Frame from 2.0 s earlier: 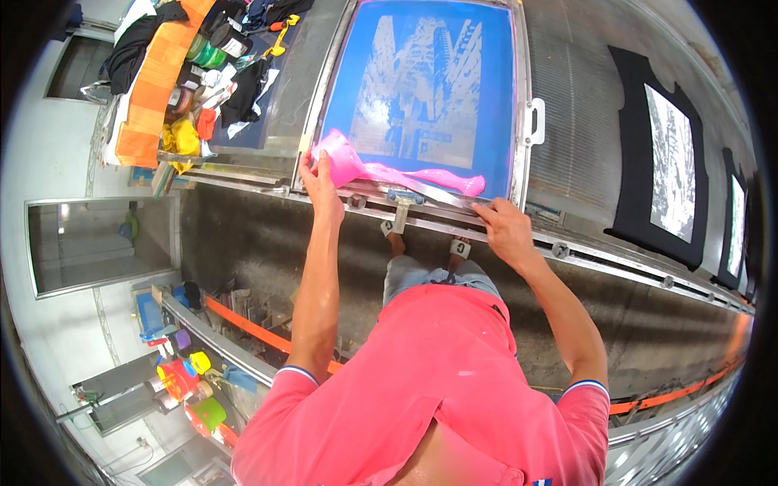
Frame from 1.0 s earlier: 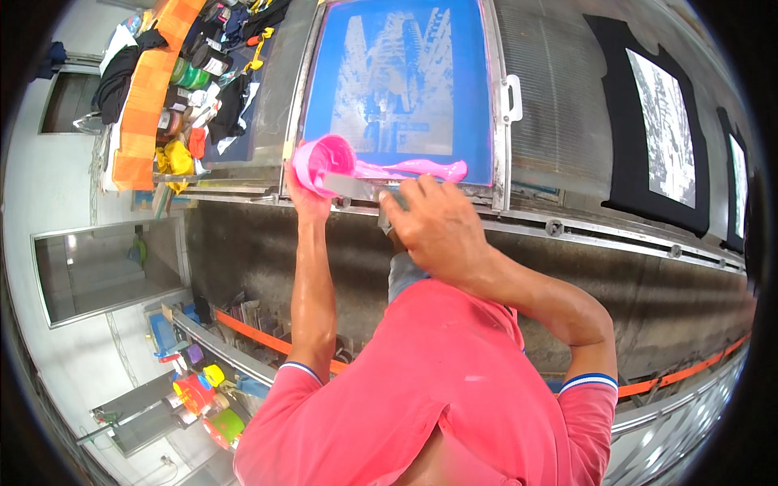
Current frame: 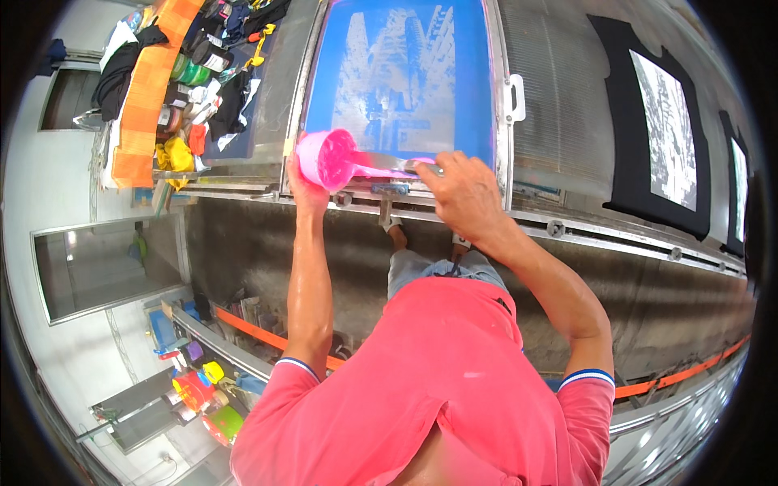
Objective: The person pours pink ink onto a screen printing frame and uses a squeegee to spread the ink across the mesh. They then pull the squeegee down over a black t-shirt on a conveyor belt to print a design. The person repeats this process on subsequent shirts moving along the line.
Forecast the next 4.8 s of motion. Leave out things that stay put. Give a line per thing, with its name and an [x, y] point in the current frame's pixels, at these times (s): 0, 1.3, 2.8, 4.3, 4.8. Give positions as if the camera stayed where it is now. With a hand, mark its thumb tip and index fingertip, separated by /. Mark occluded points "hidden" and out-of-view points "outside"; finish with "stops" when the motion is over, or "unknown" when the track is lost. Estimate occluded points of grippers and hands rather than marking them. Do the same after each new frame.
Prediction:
pink ink cup: [327, 159] [345, 157] [379, 152] [360, 156] [356, 150]
metal ink spatula: [395, 163] [433, 178] [457, 174] [403, 205] [435, 171]
left hand: [288, 153]/[305, 133] [324, 148]/[332, 146] [348, 148]/[355, 126] [318, 142]/[343, 122] [309, 136]/[339, 111]
right hand: [444, 188]/[421, 164] [477, 190]/[469, 179] [509, 214]/[511, 210] [444, 248]/[451, 239] [467, 233]/[479, 197]

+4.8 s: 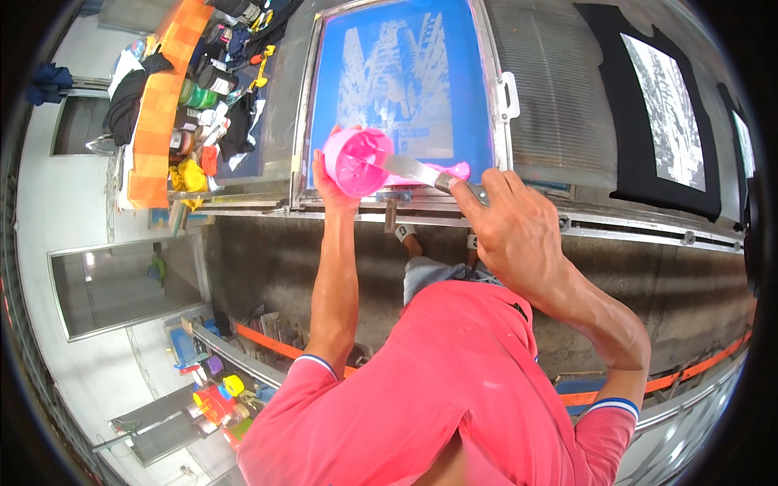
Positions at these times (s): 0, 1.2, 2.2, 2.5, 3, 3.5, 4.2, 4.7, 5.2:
pink ink cup: [357, 162] [322, 145] [291, 260] [293, 257] [243, 353] [261, 419] [247, 415] stops
metal ink spatula: [425, 174] [409, 213] [507, 221] [525, 216] [219, 302] [241, 394] [247, 408] [246, 403] [244, 398]
left hand: [311, 151]/[338, 126] [273, 152]/[294, 122] [271, 272]/[278, 249] [279, 275]/[284, 253] [252, 365]/[243, 355] [279, 424]/[271, 418] [293, 420]/[296, 417] [276, 403]/[278, 398] [300, 327]/[304, 325]
right hand: [463, 232]/[470, 195] [482, 242]/[465, 238] [553, 254]/[549, 263] [582, 258]/[587, 261] [269, 290]/[266, 285] [255, 367]/[252, 367] [263, 384]/[253, 385] [257, 339]/[248, 336] [315, 286]/[321, 280]

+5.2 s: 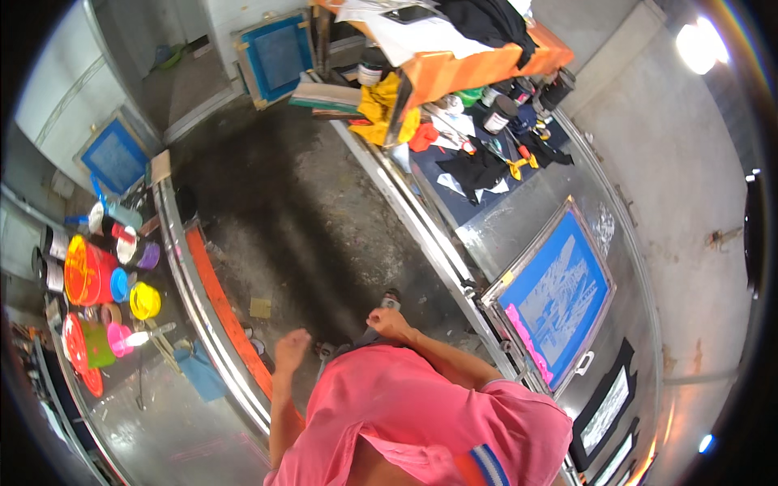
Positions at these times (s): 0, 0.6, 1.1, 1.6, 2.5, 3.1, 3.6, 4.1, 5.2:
wooden squeegee with green blade: [326, 97] [326, 97] [318, 89] [309, 80] [389, 175] [449, 54] [447, 114] [514, 234] [640, 412]
blue mesh printing screen frame: [553, 292] [553, 292] [553, 292] [553, 292] [553, 292] [553, 292] [553, 292] [553, 292] [605, 481]
left hand: [308, 337]/[304, 334] [343, 193]/[338, 195] [336, 89]/[329, 84] [325, 70]/[304, 58] [383, 222]/[381, 245] [409, 158]/[413, 181] [451, 117]/[444, 114] [507, 245]/[500, 239] [606, 438]/[600, 432]
right hand: [366, 322]/[370, 321] [427, 273]/[417, 268] [421, 249]/[424, 251] [399, 243]/[401, 241] [471, 256]/[469, 244] [454, 213]/[509, 166] [387, 391]/[375, 397] [579, 385]/[580, 389] outside

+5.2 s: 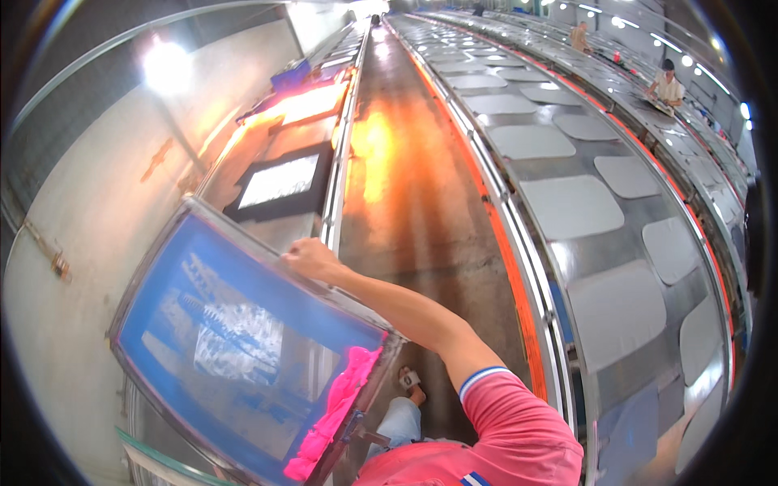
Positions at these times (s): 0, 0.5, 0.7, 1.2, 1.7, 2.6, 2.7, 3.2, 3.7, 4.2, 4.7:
wooden squeegee with green blade: [170, 468] [307, 187] [357, 141] [370, 90] [378, 67] [367, 52] [369, 47] [363, 49] [368, 41] stops
blue mesh printing screen frame: [249, 346] [400, 143] [439, 119] [429, 79] [430, 68] [402, 49] [399, 45] [388, 39] [393, 38] stops
left hand: [231, 417]/[240, 402] [303, 195]/[315, 192] [352, 147]/[359, 151] [368, 94]/[372, 97] [376, 68]/[379, 72] [367, 52]/[369, 55] [367, 47]/[370, 49] [362, 48]/[364, 50] [367, 41]/[370, 43] stops
right hand: [284, 259]/[291, 257] [487, 131]/[487, 138] [514, 112]/[512, 118] [480, 69]/[479, 74] [461, 59]/[460, 63] [425, 41]/[426, 43] [422, 38]/[422, 40] [408, 34]/[410, 35] stops

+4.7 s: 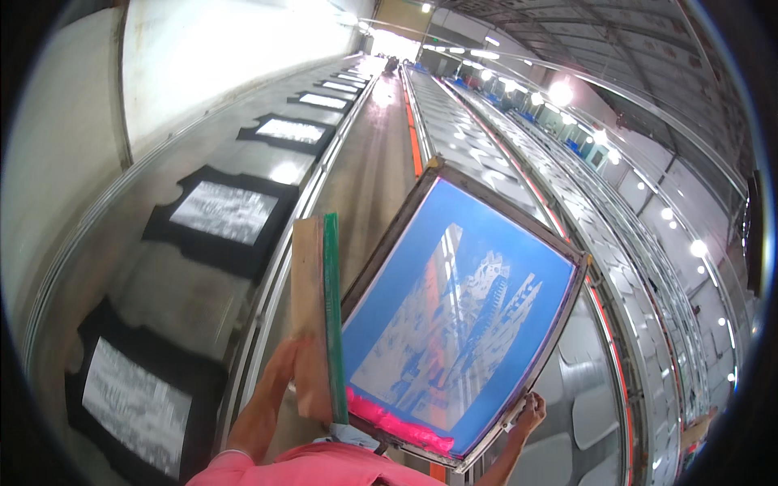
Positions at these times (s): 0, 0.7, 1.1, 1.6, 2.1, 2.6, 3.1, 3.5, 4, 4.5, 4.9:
wooden squeegee with green blade: [319, 320] [347, 170] [362, 133] [361, 118] [374, 103] [371, 96] [380, 88] [376, 85] [380, 80] [378, 77] [383, 73]
blue mesh printing screen frame: [452, 318] [433, 195] [421, 157] [410, 132] [415, 117] [406, 103] [410, 94] [402, 88] [405, 85] [398, 79] [403, 78]
left hand: [305, 336]/[313, 331] [341, 175]/[346, 181] [359, 134]/[359, 140] [360, 119]/[360, 124] [373, 104]/[374, 108] [370, 96]/[371, 100] [379, 88]/[380, 91] [376, 85]/[378, 87] [380, 79]/[380, 82] [378, 76]/[378, 79] [382, 72]/[383, 75]
right hand: [532, 392]/[531, 391] [490, 233]/[492, 234] [468, 184]/[468, 185] [447, 145]/[448, 145] [444, 127]/[445, 128] [430, 109]/[432, 109] [430, 100]/[430, 100] [422, 91]/[423, 91] [422, 88]/[422, 89] [416, 81]/[416, 82] [418, 80]/[417, 81]

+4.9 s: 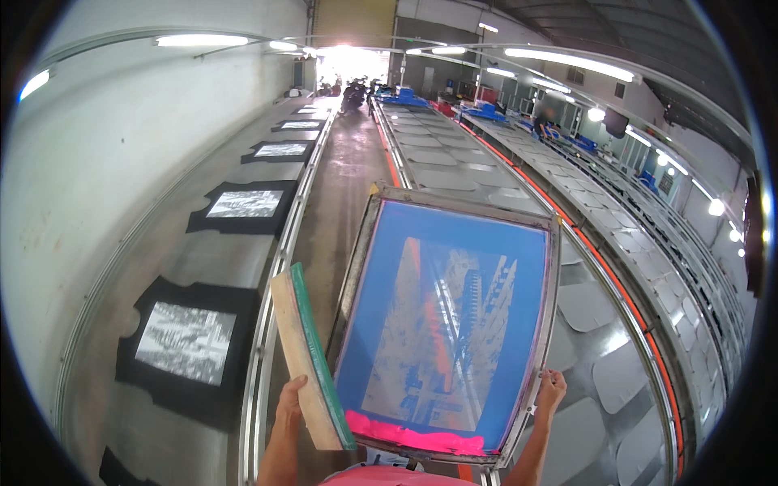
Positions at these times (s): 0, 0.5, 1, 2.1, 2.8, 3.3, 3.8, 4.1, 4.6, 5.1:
wooden squeegee with green blade: [310, 361] [318, 253] [335, 186] [343, 134] [344, 119] [344, 109] [327, 106] [317, 109] [312, 113] [313, 118]
blue mesh printing screen frame: [446, 328] [408, 225] [406, 168] [387, 129] [377, 117] [373, 108] [345, 105] [330, 104] [310, 111] [306, 118]
left hand: [302, 378]/[316, 370] [315, 259]/[322, 259] [331, 191]/[337, 194] [341, 135]/[344, 139] [343, 120]/[344, 122] [343, 110]/[343, 112] [328, 106]/[327, 109] [321, 108]/[317, 111] [315, 111]/[314, 116] [315, 116]/[315, 121]
right hand: [547, 369]/[545, 372] [488, 240]/[488, 246] [459, 179]/[459, 177] [420, 130]/[421, 129] [402, 113]/[403, 115] [393, 108]/[394, 110] [367, 101]/[369, 101] [351, 97]/[352, 98] [319, 103]/[319, 105] [314, 112]/[314, 114]

